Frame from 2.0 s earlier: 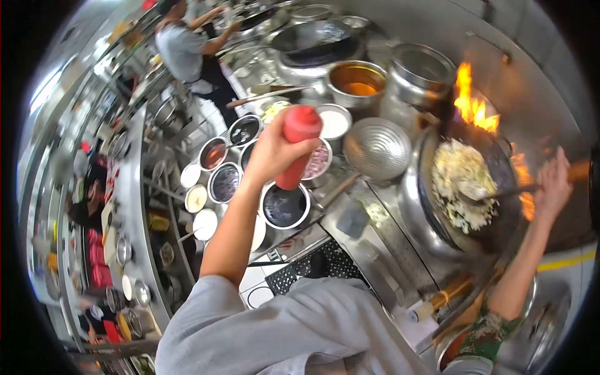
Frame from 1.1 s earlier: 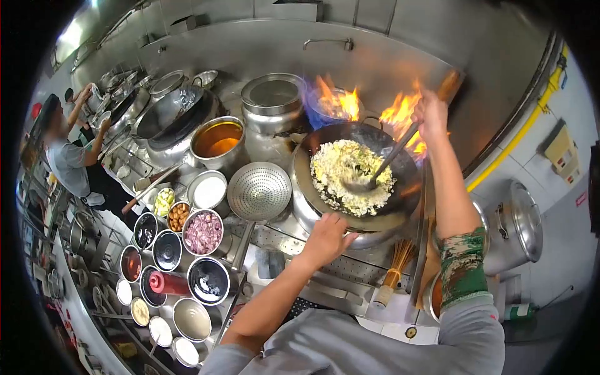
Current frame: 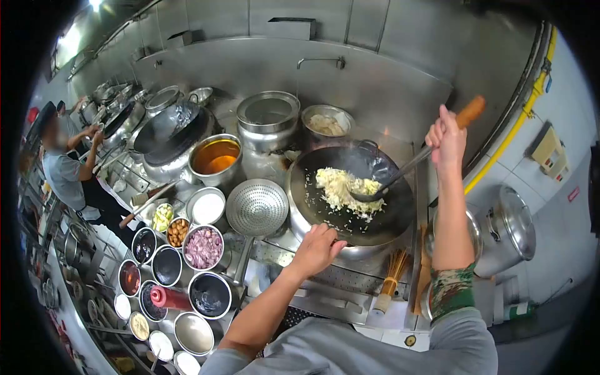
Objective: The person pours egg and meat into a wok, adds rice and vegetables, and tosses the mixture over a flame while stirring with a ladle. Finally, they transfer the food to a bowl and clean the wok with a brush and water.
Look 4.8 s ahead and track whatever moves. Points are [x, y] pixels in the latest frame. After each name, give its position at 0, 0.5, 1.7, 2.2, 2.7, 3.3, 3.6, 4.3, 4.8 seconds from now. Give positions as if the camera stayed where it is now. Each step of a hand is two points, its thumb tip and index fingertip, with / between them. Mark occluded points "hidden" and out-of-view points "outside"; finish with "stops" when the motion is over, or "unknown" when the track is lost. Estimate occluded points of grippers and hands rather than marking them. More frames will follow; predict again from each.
large black wok: [351, 193] [360, 194] [356, 193] [362, 198] [351, 209] [354, 193] [362, 192] [353, 209] [353, 198]
long steel ladle with wooden handle: [415, 160] [382, 151] [406, 164] [392, 161] [403, 175] [409, 159] [397, 150] [406, 174] [417, 159]
left hand: [343, 244]/[333, 240] [348, 247]/[340, 240] [350, 243]/[342, 241] [350, 255]/[342, 249] [350, 277]/[343, 273] [349, 244]/[343, 240] [354, 245]/[349, 233] [349, 276]/[341, 273] [347, 250]/[340, 246]
right hand: [442, 107]/[446, 127] [400, 103]/[405, 117] [430, 122]/[432, 137] [411, 97]/[419, 112] [426, 111]/[432, 127] [433, 115]/[437, 133] [415, 108]/[418, 123] [430, 109]/[436, 125] [437, 99]/[444, 120]

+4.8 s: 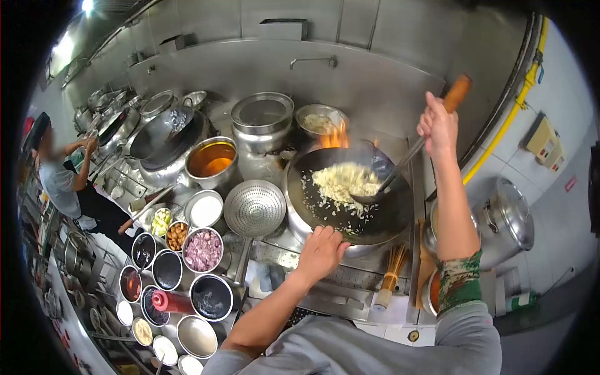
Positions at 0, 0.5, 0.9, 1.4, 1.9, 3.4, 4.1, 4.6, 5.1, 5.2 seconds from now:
large black wok: [350, 194] [352, 192] [352, 193] [349, 203] [352, 191] [347, 207] [351, 194] [346, 213] [349, 200] [349, 193]
long steel ladle with wooden handle: [411, 153] [379, 150] [398, 163] [401, 160] [395, 155] [397, 156] [380, 152] [407, 162] [406, 157] [415, 149]
left hand: [346, 246]/[339, 243] [350, 242]/[342, 233] [345, 265]/[337, 263] [338, 269]/[331, 267] [347, 241]/[342, 229] [336, 278]/[328, 275] [346, 242]/[339, 234] [341, 283]/[333, 281] [348, 260]/[339, 258] [350, 244]/[342, 242]
right hand: [429, 93]/[437, 113] [393, 105]/[399, 119] [411, 111]/[417, 126] [415, 109]/[422, 126] [409, 110]/[415, 123] [409, 101]/[418, 118] [398, 107]/[403, 122] [425, 105]/[430, 119] [422, 95]/[430, 111] [433, 91]/[441, 109]

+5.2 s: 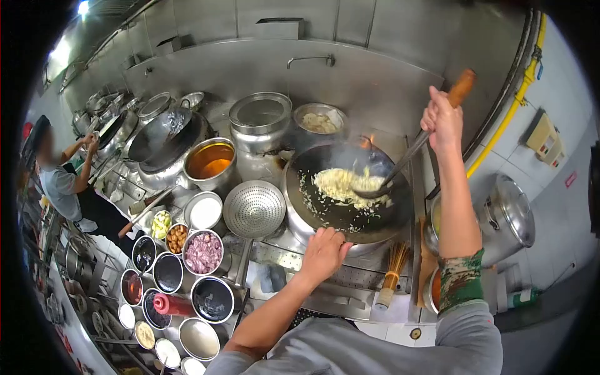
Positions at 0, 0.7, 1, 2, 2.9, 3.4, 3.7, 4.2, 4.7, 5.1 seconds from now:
long steel ladle with wooden handle: [414, 147] [390, 156] [401, 159] [392, 149] [378, 222] [394, 221] [402, 223] [403, 229] [406, 232] [399, 207]
folded grey cloth: [272, 278] [272, 278] [272, 278] [274, 278] [284, 256] [326, 242] [333, 244] [344, 253] [340, 255] [335, 249]
left hand: [350, 244]/[343, 242] [350, 252]/[340, 247] [343, 274]/[333, 271] [269, 280]/[258, 269] [267, 246]/[284, 245] [315, 218]/[331, 234] [332, 219]/[342, 234] [345, 239]/[346, 239] [344, 243]/[344, 243] [338, 237]/[338, 237]
right hand: [432, 88]/[441, 107] [410, 95]/[420, 112] [415, 107]/[419, 121] [409, 108]/[415, 123] [399, 236]/[386, 237] [425, 267]/[419, 242] [431, 267]/[430, 243] [444, 259]/[436, 238] [451, 264]/[441, 243] [428, 246]/[419, 234]

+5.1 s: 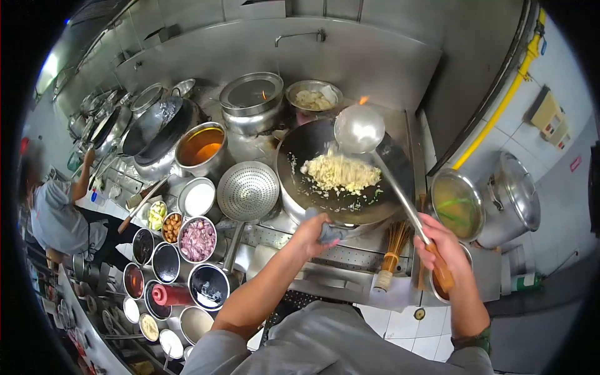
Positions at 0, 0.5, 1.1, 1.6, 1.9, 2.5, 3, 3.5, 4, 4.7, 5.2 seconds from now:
large black wok: [344, 171] [344, 165] [345, 169] [340, 193] [347, 170] [345, 165] [339, 185] [344, 174] [344, 165] [343, 176] [345, 168]
long steel ladle with wooden handle: [394, 186] [370, 184] [376, 189] [402, 209] [396, 198] [383, 186] [406, 213] [403, 206] [384, 195] [402, 211] [391, 197]
folded grey cloth: [327, 231] [329, 224] [327, 226] [329, 277] [332, 239] [330, 224] [334, 246] [336, 236] [330, 224] [334, 237] [331, 230]
left hand: [330, 218]/[330, 218] [333, 212]/[333, 211] [328, 215]/[329, 215] [332, 267]/[331, 254] [334, 233]/[335, 228] [332, 212]/[333, 211] [336, 234]/[337, 232] [336, 226]/[336, 224] [334, 214]/[334, 213] [337, 226]/[338, 224] [332, 220]/[333, 219]
right hand: [425, 229]/[416, 215] [385, 211]/[382, 199] [398, 220]/[393, 201] [446, 243]/[441, 219] [429, 234]/[425, 211] [396, 215]/[395, 204] [456, 246]/[445, 226] [439, 238]/[433, 216] [404, 219]/[397, 214] [447, 245]/[439, 226] [429, 238]/[424, 215]

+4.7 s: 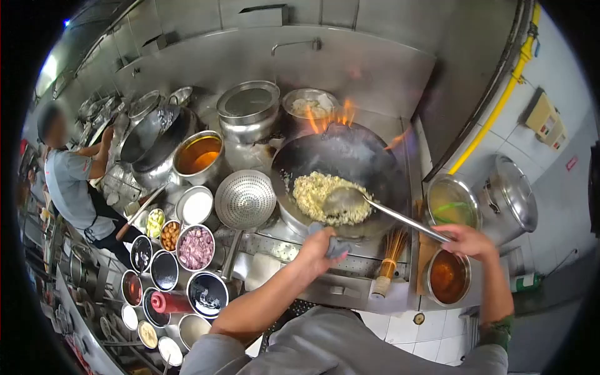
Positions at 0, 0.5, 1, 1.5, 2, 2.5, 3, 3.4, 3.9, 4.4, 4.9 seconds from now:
large black wok: [339, 184] [342, 176] [339, 189] [337, 189] [339, 185] [340, 172] [341, 174] [341, 184] [339, 193] [340, 160] [232, 275]
long steel ladle with wooden handle: [398, 217] [388, 204] [403, 221] [412, 224] [405, 214] [389, 190] [384, 190] [399, 207] [407, 206] [410, 193] [293, 277]
folded grey cloth: [332, 244] [328, 237] [330, 241] [328, 249] [329, 242] [326, 229] [325, 232] [325, 263] [323, 276] [327, 248] [276, 355]
left hand: [335, 233]/[335, 231] [330, 227]/[331, 226] [333, 230]/[333, 228] [328, 235]/[330, 235] [329, 230]/[329, 230] [326, 217]/[328, 217] [325, 230]/[326, 229] [327, 254]/[327, 248] [330, 265]/[327, 251] [344, 248]/[332, 235] [275, 356]/[265, 338]
right hand: [444, 249]/[435, 231] [426, 242]/[421, 220] [452, 255]/[442, 236] [464, 254]/[453, 237] [450, 245]/[440, 226] [414, 218]/[407, 210] [409, 221]/[405, 202] [433, 241]/[428, 220] [432, 249]/[431, 227] [423, 227]/[418, 213] [354, 310]/[337, 306]

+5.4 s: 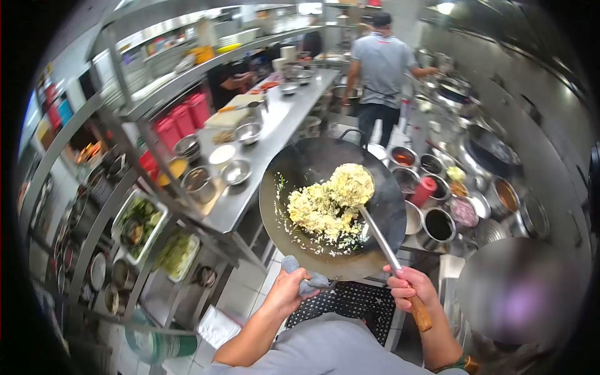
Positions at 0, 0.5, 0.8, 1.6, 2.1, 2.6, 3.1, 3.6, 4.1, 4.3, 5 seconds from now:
large black wok: [332, 208] [262, 214] [258, 220] [242, 303] [226, 323] [228, 307] [251, 267] [257, 233] [247, 221] [254, 218] [492, 242]
long steel ladle with wooden handle: [379, 237] [296, 184] [263, 138] [269, 186] [259, 267] [278, 301] [279, 180] [254, 148] [253, 132] [279, 118] [555, 232]
folded grey cloth: [307, 277] [274, 275] [288, 277] [311, 349] [288, 345] [280, 336] [302, 314] [304, 288] [277, 288] [270, 294] [449, 268]
left hand: [309, 274]/[310, 264] [272, 269]/[270, 266] [283, 272]/[278, 270] [305, 350]/[300, 346] [282, 347]/[277, 343] [278, 331]/[270, 332] [297, 313]/[292, 310] [296, 287]/[298, 283] [280, 288]/[279, 280] [267, 291]/[275, 285] [456, 271]/[455, 269]
right hand: [401, 270]/[388, 269] [317, 191]/[310, 197] [273, 143]/[270, 147] [314, 207]/[304, 201] [324, 274]/[316, 271] [301, 301]/[303, 302] [301, 183]/[299, 187] [266, 159]/[267, 154] [256, 143]/[260, 145] [293, 130]/[297, 134] [530, 293]/[533, 288]

